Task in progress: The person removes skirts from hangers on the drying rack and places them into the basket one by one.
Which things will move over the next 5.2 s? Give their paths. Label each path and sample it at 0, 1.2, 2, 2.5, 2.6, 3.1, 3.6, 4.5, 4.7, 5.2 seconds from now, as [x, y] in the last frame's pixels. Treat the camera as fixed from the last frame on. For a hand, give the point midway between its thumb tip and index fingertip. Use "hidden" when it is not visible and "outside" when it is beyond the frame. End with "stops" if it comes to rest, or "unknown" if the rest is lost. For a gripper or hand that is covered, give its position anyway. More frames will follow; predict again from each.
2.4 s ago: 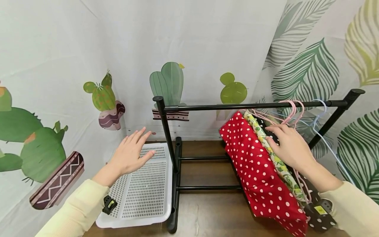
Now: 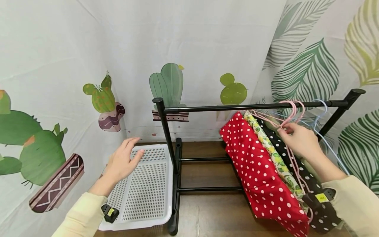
red polka-dot skirt: [260, 175] [260, 175] [260, 175] [259, 175] [259, 175] [258, 174] [256, 173] [253, 173] [252, 173] [249, 172]
pink wire hanger: [284, 135] [282, 133] [278, 134] [275, 133] [275, 133] [273, 131] [269, 129] [263, 128] [261, 127] [258, 127]
left hand: [142, 144] [149, 152] [156, 156] [161, 159] [162, 160] [168, 162] [174, 162] [189, 165] [192, 165] [199, 164]
right hand: [283, 129] [283, 132] [278, 130] [276, 131] [277, 131] [275, 129] [275, 127] [268, 125] [266, 125] [262, 124]

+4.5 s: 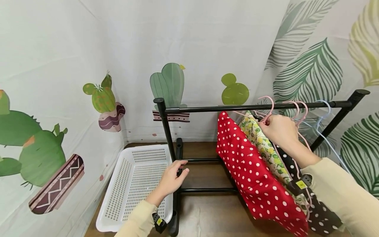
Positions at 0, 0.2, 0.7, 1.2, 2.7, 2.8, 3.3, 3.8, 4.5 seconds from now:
red polka-dot skirt: [255, 175] [254, 174] [250, 174] [247, 173] [234, 174] [233, 174] [232, 174] [232, 175] [229, 176]
pink wire hanger: [265, 130] [264, 129] [260, 128] [256, 128] [240, 130] [239, 130] [238, 130] [239, 131] [242, 132]
left hand: [190, 166] [192, 166] [199, 165] [202, 162] [211, 172] [212, 172] [210, 172] [208, 171] [204, 169]
right hand: [271, 126] [268, 126] [264, 125] [261, 125] [238, 126] [237, 126] [238, 128] [240, 128] [242, 128]

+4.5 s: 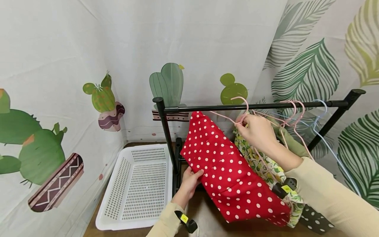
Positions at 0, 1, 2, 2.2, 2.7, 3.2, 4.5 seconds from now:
red polka-dot skirt: [227, 174] [223, 173] [219, 169] [218, 169] [217, 168] [218, 166] [219, 165]
pink wire hanger: [240, 131] [244, 132] [249, 132] [251, 132] [253, 132] [256, 132] [261, 131]
left hand: [203, 168] [197, 163] [191, 158] [191, 157] [187, 155] [186, 153] [180, 154]
right hand: [241, 127] [245, 127] [249, 124] [251, 123] [255, 124] [258, 125] [265, 124]

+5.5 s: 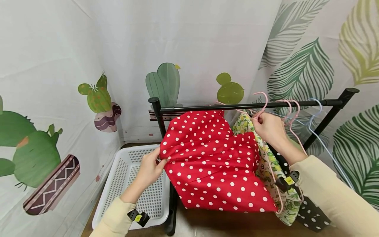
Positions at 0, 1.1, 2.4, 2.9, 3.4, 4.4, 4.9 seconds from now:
red polka-dot skirt: [213, 165] [212, 161] [208, 158] [204, 158] [169, 162] [140, 151] [123, 147]
pink wire hanger: [256, 130] [258, 130] [255, 131] [255, 133] [255, 139] [250, 141] [248, 142]
left hand: [168, 155] [163, 151] [153, 144] [145, 143] [136, 138] [94, 124] [76, 122]

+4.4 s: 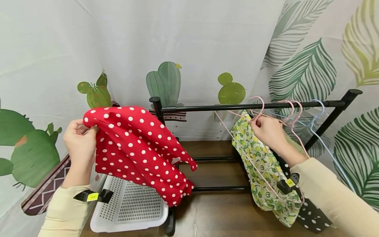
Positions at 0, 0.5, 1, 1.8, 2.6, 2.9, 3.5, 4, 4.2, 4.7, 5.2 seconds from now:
red polka-dot skirt: [140, 151] [123, 147] [114, 145] [118, 144] [127, 156] [131, 159] [138, 164] [141, 165] stops
pink wire hanger: [252, 142] [250, 143] [243, 145] [229, 146] [219, 146] [215, 146] [214, 147] stops
left hand: [94, 123] [75, 121] [60, 119] [69, 116] [104, 128] [112, 132] [134, 146] [150, 165] [154, 169] [155, 174] [155, 174]
right hand: [258, 126] [255, 128] [248, 129] [232, 129] [218, 128] [215, 128] [212, 127] [212, 128] [212, 129] [212, 130] [209, 130]

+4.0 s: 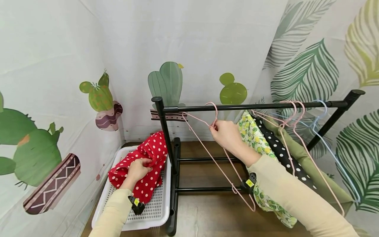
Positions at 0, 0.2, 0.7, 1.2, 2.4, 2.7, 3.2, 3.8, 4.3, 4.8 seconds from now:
left hand: [152, 165] [155, 169] [157, 174] [156, 174] [149, 168] [150, 167] [153, 168] [161, 163] [169, 162] [174, 166]
right hand: [213, 128] [214, 129] [214, 130] [211, 130] [215, 131] [219, 133] [233, 137] [257, 131] [275, 129] [287, 129]

